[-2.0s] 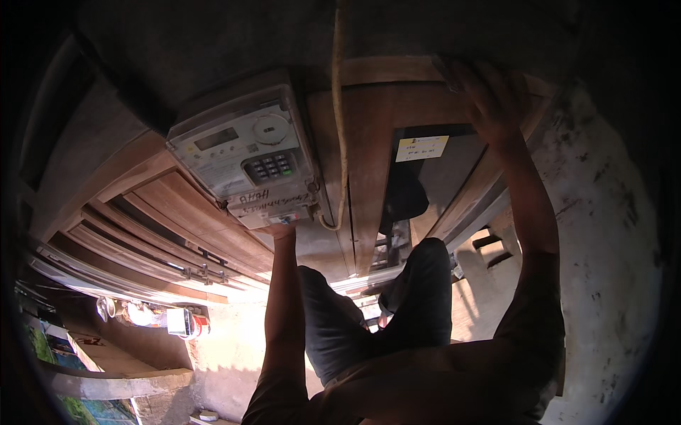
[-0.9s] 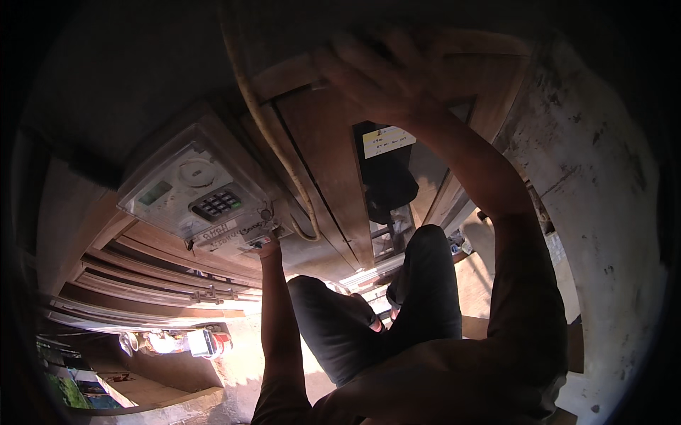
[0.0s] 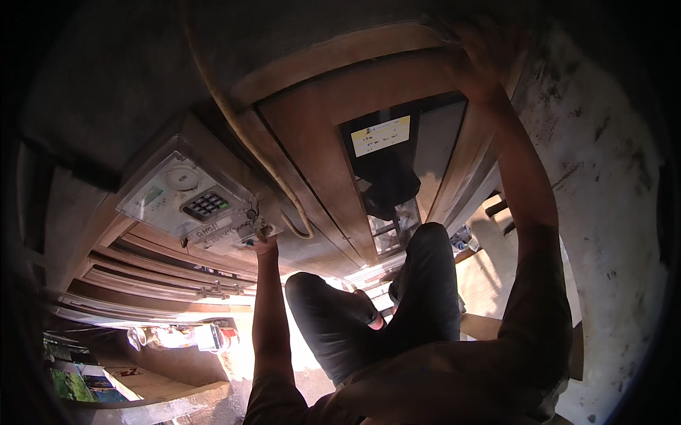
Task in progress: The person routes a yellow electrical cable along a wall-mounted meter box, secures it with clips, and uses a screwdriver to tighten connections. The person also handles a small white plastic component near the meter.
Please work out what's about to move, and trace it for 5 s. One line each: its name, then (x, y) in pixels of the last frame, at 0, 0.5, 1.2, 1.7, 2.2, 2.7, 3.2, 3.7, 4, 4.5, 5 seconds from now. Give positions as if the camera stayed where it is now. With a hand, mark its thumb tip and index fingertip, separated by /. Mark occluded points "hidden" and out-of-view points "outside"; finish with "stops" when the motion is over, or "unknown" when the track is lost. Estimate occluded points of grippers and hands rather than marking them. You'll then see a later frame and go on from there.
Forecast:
folded sandpaper piece: (447, 32) (395, 32) (458, 114) (375, 243) (264, 240) (254, 224) (231, 211) (276, 227) (278, 218) (261, 209) (236, 210)
right hand: (418, 36)/(413, 19) (394, 39)/(382, 12) (442, 122)/(453, 108) (380, 250)/(386, 245) (376, 206)/(375, 188) outside outside outside outside outside outside

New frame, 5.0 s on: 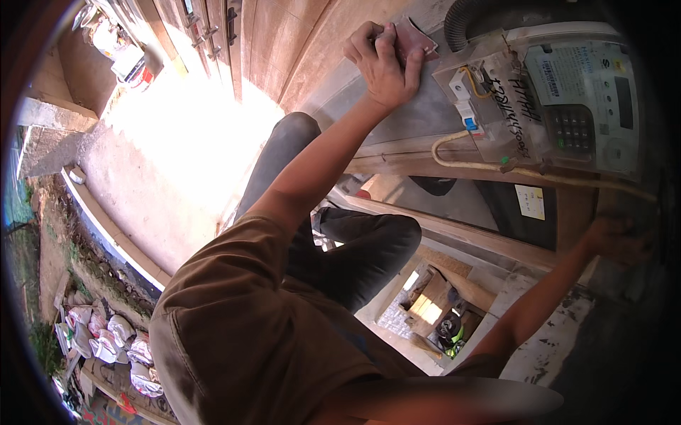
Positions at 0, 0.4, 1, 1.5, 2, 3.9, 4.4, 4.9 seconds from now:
folded sandpaper piece: (412, 40) (423, 49) (400, 47) (431, 118) (391, 78) (348, 91) (370, 177) (381, 193)
left hand: (433, 70)/(407, 41) (442, 87)/(425, 53) (445, 122)/(442, 109) (441, 126)/(444, 109) (402, 91)/(376, 72) (364, 96)/(339, 87) (360, 152)/(382, 168) (388, 189)/(386, 194)

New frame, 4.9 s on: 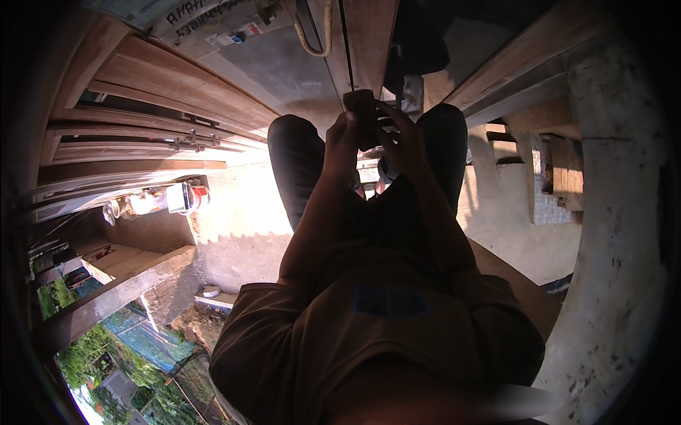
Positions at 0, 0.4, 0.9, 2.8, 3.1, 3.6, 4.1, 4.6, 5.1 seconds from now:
folded sandpaper piece: (362, 115) (363, 119) (353, 114) (401, 95) (364, 83) (363, 119) (353, 125) (356, 120) (371, 119)
left hand: (352, 109)/(370, 111) (367, 125)/(360, 105) (361, 125)/(357, 122) (369, 135)/(357, 102) (360, 114)/(347, 92) (362, 126)/(361, 120) (356, 132)/(355, 124) (356, 127)/(355, 124) (356, 128)/(362, 126)
right hand: (368, 134)/(377, 100) (367, 138)/(371, 104) (369, 129)/(370, 114) (392, 94)/(401, 84) (374, 88)/(385, 67) (382, 114)/(369, 110) (367, 133)/(357, 114) (372, 127)/(366, 111) (373, 125)/(381, 115)

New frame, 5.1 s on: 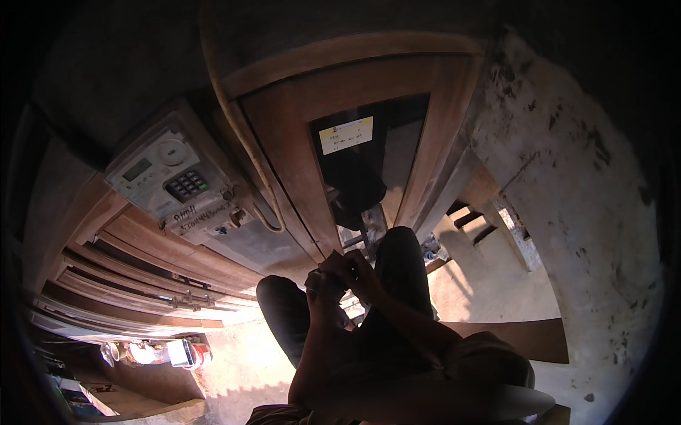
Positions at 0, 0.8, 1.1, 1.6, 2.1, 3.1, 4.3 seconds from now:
folded sandpaper piece: (334, 266) (376, 221) (373, 207) (372, 66) (344, 1) (308, 7) (360, 65)
folded sandpaper piece: hidden (301, 286) (261, 288) (53, 195) (52, 155) (51, 151) hidden
left hand: (324, 276)/(329, 273) (306, 281)/(295, 275) (272, 279)/(252, 268) (54, 184)/(45, 179) (54, 139)/(45, 129) (52, 138)/(43, 128) (38, 162)/(38, 156)
right hand: (337, 269)/(342, 259) (365, 233)/(366, 243) (368, 223)/(374, 206) (366, 89)/(362, 69) (338, 33)/(311, 2) (318, 35)/outside (336, 84)/(332, 52)

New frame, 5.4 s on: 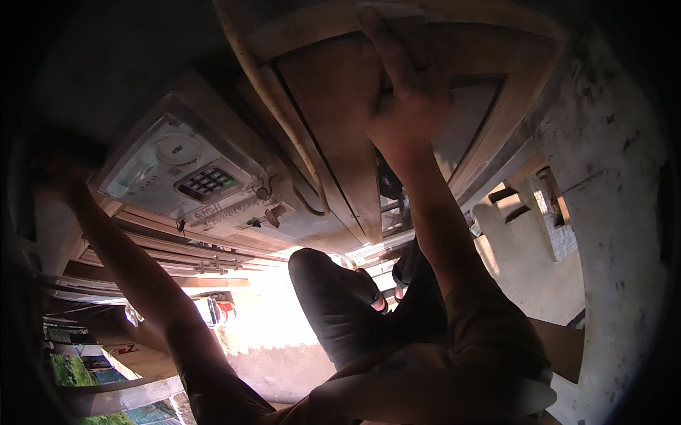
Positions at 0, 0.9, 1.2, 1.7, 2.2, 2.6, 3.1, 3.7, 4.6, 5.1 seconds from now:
folded sandpaper piece: (398, 32) (415, 32) (323, 38) (330, 54) (320, 35) (316, 58) (299, 45) (303, 48) stops
folded sandpaper piece: hidden (151, 80) hidden hidden hidden (197, 60) (174, 76) (177, 76) (178, 76) (187, 70)
left hand: (36, 166)/(38, 152) (140, 90)/(132, 58) (162, 71)/(173, 50) (155, 72)/(168, 54) (160, 47)/outside (185, 64)/(220, 6) (167, 83)/(212, 25) (167, 85)/(208, 35) (169, 82)/(212, 21) (173, 79)/(208, 25)
right hand: (402, 44)/(401, 11) (362, 54)/(361, 16) (321, 76)/(293, 45) (299, 96)/(292, 61) (307, 101)/(293, 66) (303, 99)/(275, 70) (301, 98)/(270, 70) (304, 96)/(269, 67) (308, 90)/(268, 58) (305, 90)/(270, 60)

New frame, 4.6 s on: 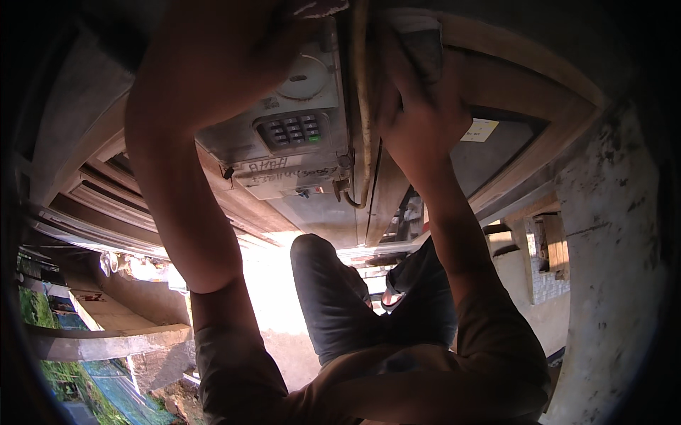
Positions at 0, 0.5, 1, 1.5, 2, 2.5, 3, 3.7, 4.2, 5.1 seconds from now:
folded sandpaper piece: (413, 42) (413, 40) (419, 55) (420, 53) (408, 43) (440, 54) (411, 47) (403, 61) (377, 73) (393, 78)
folded sandpaper piece: (321, 7) (329, 8) (335, 8) (332, 8) (323, 8) (316, 12) (308, 14) (308, 14) (321, 24) (315, 21)
left hand: (308, 7)/outside (306, 8)/outside (310, 8)/outside outside (310, 7)/outside (316, 9)/outside (303, 14)/outside (319, 15)/outside (348, 40)/(362, 11) (337, 35)/(366, 8)
right hand: (396, 79)/(377, 36) (394, 78)/(378, 39) (396, 74)/(384, 36) (397, 67)/(402, 25) (378, 56)/(424, 29) (425, 64)/(445, 40) (406, 50)/(411, 34) (420, 63)/(406, 39) (400, 63)/(415, 40) (387, 86)/(411, 55)

